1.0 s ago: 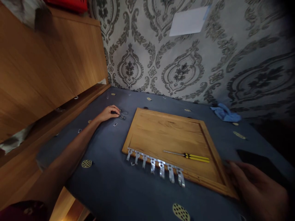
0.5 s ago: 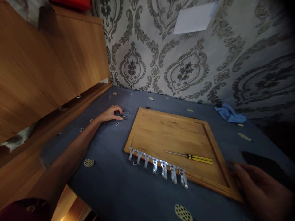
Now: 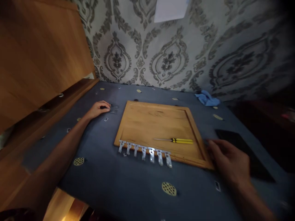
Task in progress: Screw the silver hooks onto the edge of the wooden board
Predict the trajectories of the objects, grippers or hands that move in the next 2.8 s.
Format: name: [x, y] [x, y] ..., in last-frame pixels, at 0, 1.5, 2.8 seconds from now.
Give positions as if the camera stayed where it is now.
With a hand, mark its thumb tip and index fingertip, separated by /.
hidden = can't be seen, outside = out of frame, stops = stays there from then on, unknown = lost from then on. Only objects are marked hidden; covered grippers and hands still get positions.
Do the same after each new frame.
small silver metal hook: [111, 109] [124, 115] [186, 164]
left hand: [110, 110]/[110, 109] [123, 113]/[126, 112] [163, 145]/[167, 144]
right hand: [207, 141]/[206, 142] [210, 142]/[209, 141] [189, 169]/[186, 179]

